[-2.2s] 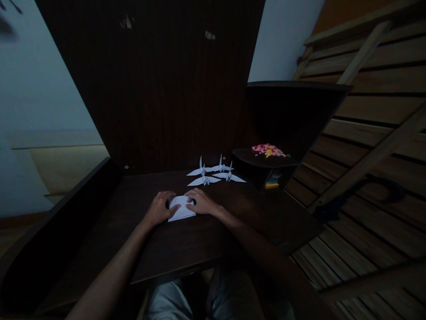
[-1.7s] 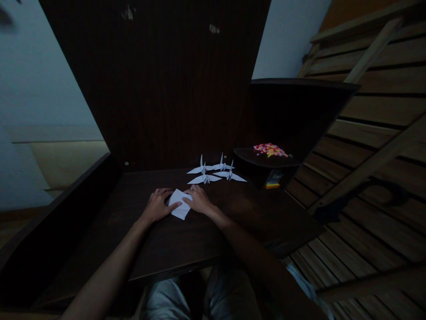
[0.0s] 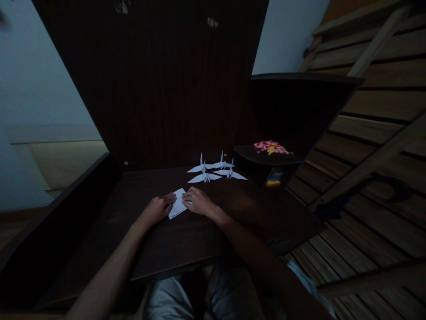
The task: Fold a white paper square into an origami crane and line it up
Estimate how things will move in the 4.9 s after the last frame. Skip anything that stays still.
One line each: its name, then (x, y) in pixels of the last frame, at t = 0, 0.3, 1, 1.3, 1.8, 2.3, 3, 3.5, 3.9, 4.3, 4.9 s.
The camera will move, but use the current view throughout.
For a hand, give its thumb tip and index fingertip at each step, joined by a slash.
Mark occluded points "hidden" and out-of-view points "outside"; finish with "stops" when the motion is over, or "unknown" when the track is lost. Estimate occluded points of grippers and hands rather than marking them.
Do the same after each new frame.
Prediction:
white folded origami paper: (178, 204) (177, 204) (178, 199) (178, 199) (179, 200) (179, 200) (181, 200) (181, 200) (183, 195) (179, 190) (179, 200)
left hand: (172, 205)/(179, 200) (171, 205)/(180, 199) (179, 212)/(179, 205) (178, 209)/(179, 204) (176, 204)/(180, 201) (174, 206)/(179, 205) (176, 208)/(180, 205) (178, 212)/(181, 202) (174, 206)/(181, 196) (169, 198)/(174, 192) (176, 197)/(176, 195)
right hand: (182, 202)/(181, 203) (183, 203)/(180, 202) (188, 203)/(176, 200) (186, 214)/(178, 201) (183, 199)/(178, 199) (184, 201)/(177, 199) (185, 200)/(183, 193) (183, 198)/(184, 191) (185, 191)/(186, 188) (188, 183)/(185, 185) (183, 197)/(186, 190)

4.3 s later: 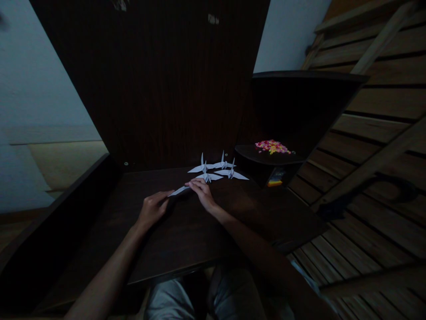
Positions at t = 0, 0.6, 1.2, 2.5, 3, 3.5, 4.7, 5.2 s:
white folded origami paper: (180, 190) (180, 200) (184, 200) (183, 203) (183, 207) (183, 206) (183, 200) (183, 200)
left hand: (170, 198)/(175, 193) (177, 198)/(177, 196) (176, 199)/(174, 188) (175, 200)/(179, 193) (173, 205)/(181, 205) (178, 214)/(183, 205) (179, 206)/(183, 204) (179, 209)/(182, 205)
right hand: (189, 184)/(186, 185) (184, 198)/(187, 191) (187, 197)/(188, 192) (190, 196)/(185, 188) (189, 203)/(186, 203) (184, 203)/(179, 203) (184, 203)/(179, 196) (187, 209)/(185, 209)

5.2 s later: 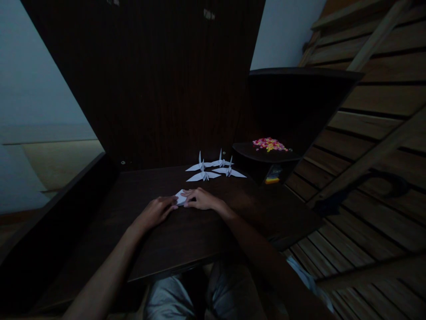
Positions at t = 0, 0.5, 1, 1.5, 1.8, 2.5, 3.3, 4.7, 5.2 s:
white folded origami paper: (180, 198) (182, 197) (183, 196) (182, 198) (180, 198) (178, 201) (183, 201) (183, 208) (183, 210)
left hand: (177, 207)/(179, 203) (180, 207)/(180, 206) (181, 206)/(181, 207) (178, 205)/(182, 206) (179, 205)/(183, 204) (180, 213)/(185, 198) (188, 218)/(189, 201) (177, 203)/(182, 200) (180, 209)/(184, 199)
right hand: (185, 208)/(183, 207) (189, 203)/(187, 201) (188, 199)/(190, 199) (186, 197)/(187, 198) (186, 198)/(184, 199) (182, 201)/(179, 193) (186, 195)/(182, 187) (187, 202)/(180, 199) (183, 206)/(179, 197)

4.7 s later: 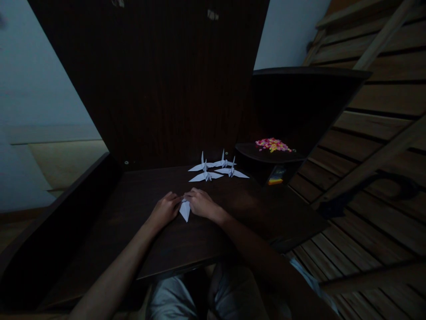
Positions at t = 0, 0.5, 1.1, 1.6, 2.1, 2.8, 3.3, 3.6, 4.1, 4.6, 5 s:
white folded origami paper: (185, 208) (185, 210) (185, 210) (185, 208) (185, 206) (182, 201) (178, 193) (180, 186) (185, 191) (180, 197) (180, 197)
left hand: (179, 204)/(184, 200) (183, 209)/(187, 200) (183, 209)/(187, 199) (184, 208)/(186, 198) (182, 204)/(181, 192) (179, 191)/(177, 187) (182, 195)/(182, 198) (178, 198)/(181, 185) (181, 194)/(178, 185) stops
right hand: (189, 202)/(182, 199) (186, 206)/(181, 197) (186, 206)/(181, 197) (186, 203)/(183, 198) (187, 197)/(187, 196) (184, 191)/(188, 188) (185, 189)/(193, 190) (176, 199)/(178, 186) (185, 187)/(187, 185) (184, 188)/(186, 190) (183, 192)/(182, 187)

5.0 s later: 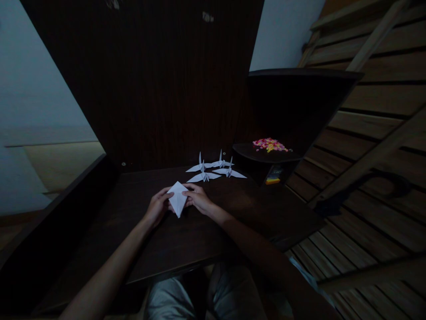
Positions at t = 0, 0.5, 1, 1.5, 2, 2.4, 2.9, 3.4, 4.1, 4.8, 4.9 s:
white folded origami paper: (178, 198) (176, 202) (176, 205) (178, 209) (179, 213) (178, 207) (179, 205) stops
left hand: (175, 194)/(176, 188) (174, 194)/(175, 190) (172, 190)/(175, 189) (178, 195)/(176, 191) (180, 200)/(176, 191) (178, 195)/(173, 188) (177, 192)/(175, 187) (177, 196)/(175, 188) (176, 192)/(175, 196) stops

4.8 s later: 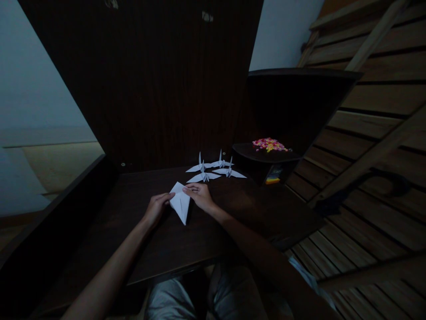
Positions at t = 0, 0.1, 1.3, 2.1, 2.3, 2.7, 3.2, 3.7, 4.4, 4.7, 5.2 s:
left hand: (176, 193)/(177, 197) (175, 191)/(177, 197) (174, 199)/(178, 195) (172, 195)/(173, 189) (172, 195)/(172, 190) (175, 196)/(167, 197) (174, 202)/(175, 196) (176, 218)/(178, 201) (176, 216)/(178, 199) stops
right hand: (182, 190)/(183, 190) (182, 191)/(182, 190) (183, 192)/(183, 195) (184, 194)/(188, 189) (184, 193)/(186, 188) (184, 194)/(183, 192) (187, 198)/(184, 193) (187, 210)/(182, 203) (186, 209)/(182, 197) (188, 206)/(182, 198) (186, 211)/(182, 202)

